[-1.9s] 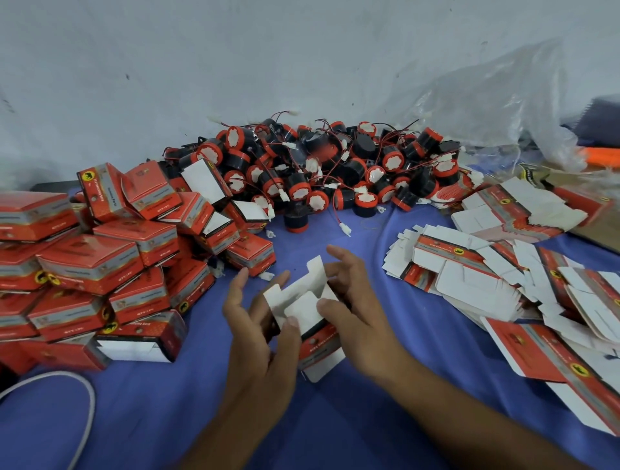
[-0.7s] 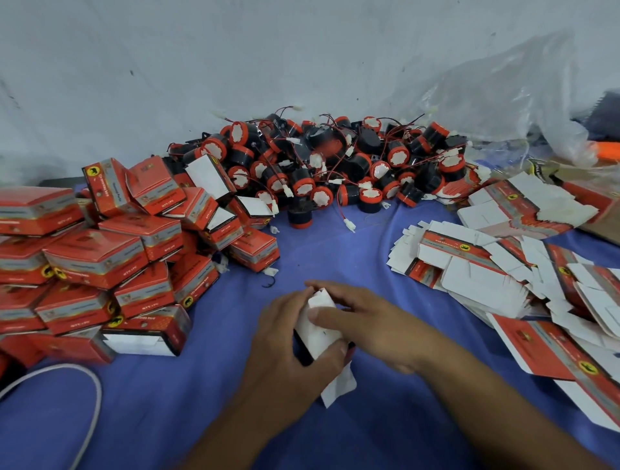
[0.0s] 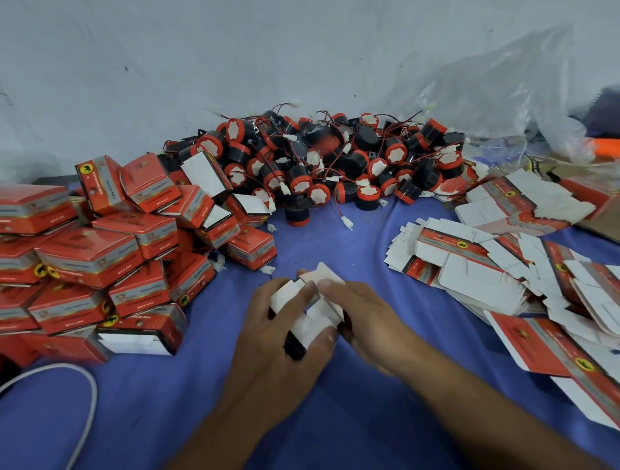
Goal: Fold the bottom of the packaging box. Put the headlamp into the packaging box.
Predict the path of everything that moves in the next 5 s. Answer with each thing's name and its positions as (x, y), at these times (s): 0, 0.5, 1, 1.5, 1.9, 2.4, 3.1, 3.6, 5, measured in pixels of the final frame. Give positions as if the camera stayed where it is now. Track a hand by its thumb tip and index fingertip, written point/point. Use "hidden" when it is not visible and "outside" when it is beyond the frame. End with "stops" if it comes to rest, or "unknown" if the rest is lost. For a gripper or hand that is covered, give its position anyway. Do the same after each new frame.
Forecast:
red and white packaging box: (308, 312) (304, 313) (310, 323) (309, 321) (309, 323) (312, 321) (296, 293) (304, 299) (303, 307)
round black and red headlamp: (297, 211) (297, 211) (297, 211) (297, 211) (297, 211) (297, 211) (297, 211) (297, 211) (307, 278)
left hand: (330, 327)/(315, 283) (326, 329)/(293, 272) (333, 333)/(302, 281) (331, 333)/(299, 279) (334, 333)/(297, 269) (340, 338)/(300, 268) (293, 324)/(275, 299) (289, 317)/(275, 280) (295, 322)/(289, 290)
right hand: (316, 277)/(290, 281) (294, 305)/(287, 258) (303, 309)/(289, 268) (305, 293)/(298, 261) (306, 291)/(290, 269) (305, 303)/(294, 269) (313, 314)/(325, 287) (340, 231)/(344, 253) (314, 293)/(303, 277)

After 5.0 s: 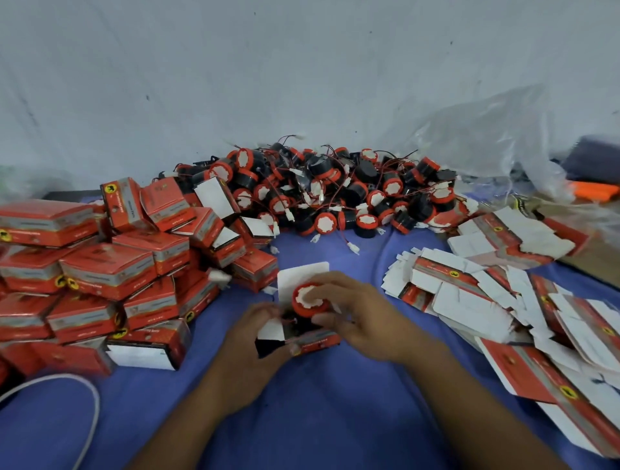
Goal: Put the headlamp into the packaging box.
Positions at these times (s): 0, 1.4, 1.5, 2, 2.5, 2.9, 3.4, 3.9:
red and white packaging box: (305, 328) (296, 310) (294, 312) (295, 322) (299, 335) (301, 318) (301, 331) (296, 319)
round black and red headlamp: (310, 299) (296, 316) (292, 321) (297, 331) (302, 328) (303, 325) (303, 321) hidden
left hand: (296, 342)/(292, 311) (274, 305)/(262, 277) (274, 311)/(273, 289) (286, 312)/(274, 293) (285, 316)/(291, 310) (290, 324)/(295, 325) (283, 321)/(289, 305) (276, 327)/(292, 328)
right hand: (316, 314)/(306, 299) (289, 306)/(282, 298) (287, 311)/(274, 304) (286, 299)/(282, 308) (290, 291)/(288, 304) (293, 319)/(289, 305) (304, 299)/(301, 293) (291, 320)/(281, 316)

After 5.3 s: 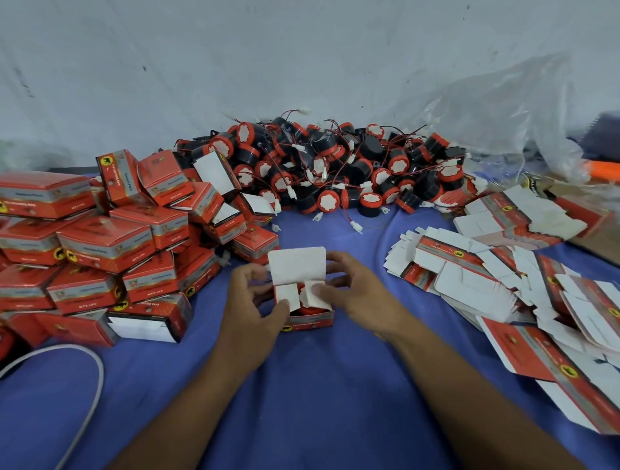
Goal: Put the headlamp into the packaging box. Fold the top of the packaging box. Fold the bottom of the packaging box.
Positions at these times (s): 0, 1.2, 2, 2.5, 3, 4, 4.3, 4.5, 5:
red and white packaging box: (301, 300) (298, 308) (293, 301) (229, 224) (98, 200) stops
red and white packaging box: (459, 264) (459, 264) (459, 264) (459, 264) (459, 264) (245, 277) (261, 286) (268, 294) (274, 289)
left hand: (284, 298)/(273, 270) (281, 293)/(287, 279) (279, 302)/(279, 278) (252, 288)/(259, 287) (261, 297)/(267, 301) (214, 257)/(256, 252) (234, 270)/(277, 258) (274, 291)/(280, 263) (268, 280)/(258, 247)
right hand: (315, 285)/(314, 260) (305, 295)/(293, 277) (296, 318)/(296, 280) (235, 246)/(244, 204) (224, 238)/(234, 209) (267, 314)/(267, 283) (253, 312)/(269, 251) (260, 327)/(276, 257) (299, 276)/(296, 245)

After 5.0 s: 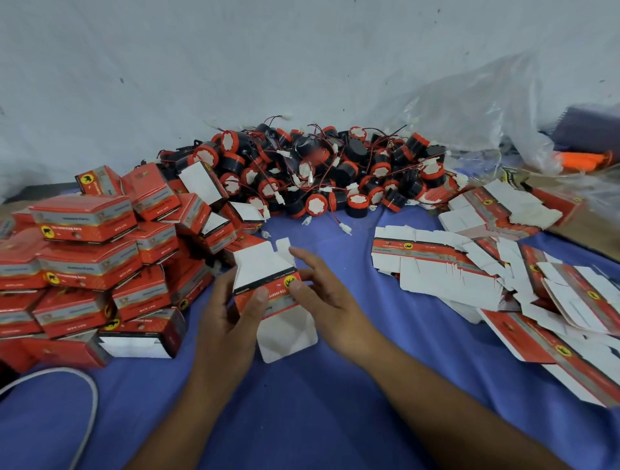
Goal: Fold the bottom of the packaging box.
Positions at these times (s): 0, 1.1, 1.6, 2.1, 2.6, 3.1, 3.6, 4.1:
red and white packaging box: (268, 296) (279, 317) (293, 318) (309, 329) (292, 314) (291, 306) (286, 304) (287, 294)
left hand: (262, 287)/(250, 255) (261, 297)/(265, 302) (288, 306)/(295, 281) (306, 323)/(290, 281) (318, 329)/(285, 279) (306, 323)/(273, 272) (307, 319)/(268, 275) (285, 318)/(271, 288)
right hand: (292, 281)/(287, 250) (292, 294)/(282, 308) (304, 273)/(294, 264) (293, 295)/(287, 293) (291, 295)/(286, 273) (288, 298)/(280, 257) (291, 287)/(288, 252) (304, 318)/(295, 282)

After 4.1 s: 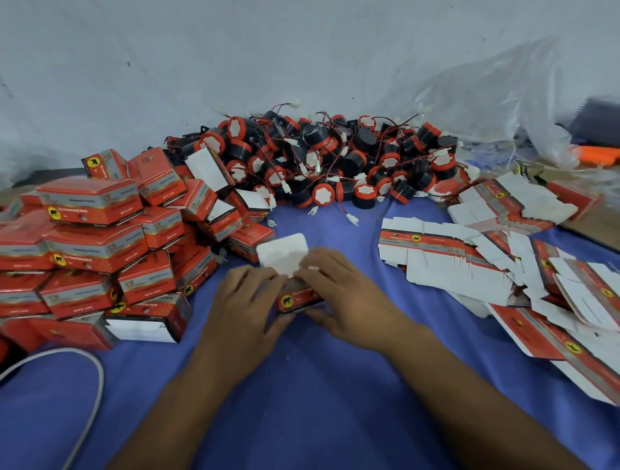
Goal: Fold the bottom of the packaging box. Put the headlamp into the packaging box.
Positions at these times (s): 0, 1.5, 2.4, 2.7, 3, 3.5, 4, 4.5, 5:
red and white packaging box: (293, 283) (288, 270) (284, 293) (293, 293) (294, 288) (299, 292) (300, 288) (311, 287) (311, 295)
round black and red headlamp: (324, 194) (313, 198) (290, 271) (296, 294) (289, 291) (303, 296) (308, 293) (313, 290) (318, 288)
left hand: (290, 306)/(276, 276) (283, 298)/(273, 286) (297, 310)/(281, 269) (295, 315)/(281, 278) (275, 285)/(280, 282) (293, 295)/(282, 277) (280, 292)/(273, 266) (299, 300)/(305, 281) (295, 294)/(298, 294)
right hand: (309, 307)/(301, 271) (312, 200)/(323, 193) (282, 288)/(287, 247) (316, 296)/(290, 295) (299, 309)/(288, 290) (292, 269)/(284, 249) (280, 286)/(292, 297) (318, 278)/(325, 296) (330, 259)/(327, 247)

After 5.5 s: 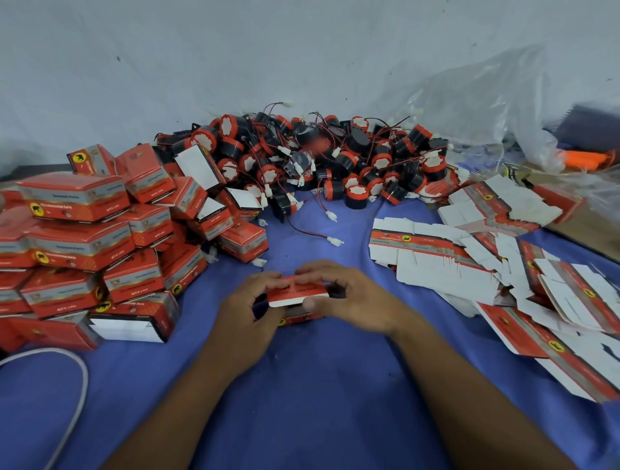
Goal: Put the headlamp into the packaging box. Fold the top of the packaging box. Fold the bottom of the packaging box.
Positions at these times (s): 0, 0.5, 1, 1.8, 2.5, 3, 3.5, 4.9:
red and white packaging box: (297, 298) (295, 307) (293, 301) (276, 231) (100, 145) stops
red and white packaging box: (424, 250) (424, 250) (424, 250) (424, 250) (424, 250) (377, 262) (331, 303) (283, 269)
left hand: (285, 301)/(290, 279) (280, 289)/(287, 279) (284, 317)/(282, 277) (250, 281)/(259, 281) (258, 292)/(260, 307) (261, 298)/(268, 304) (288, 314)/(286, 300) (275, 286)/(275, 314)
right hand: (301, 302)/(292, 279) (300, 294)/(290, 280) (297, 300)/(278, 276) (275, 245)/(290, 220) (256, 212)/(250, 185) (400, 247)/(400, 245) (323, 305)/(341, 250) (291, 311)/(285, 251)

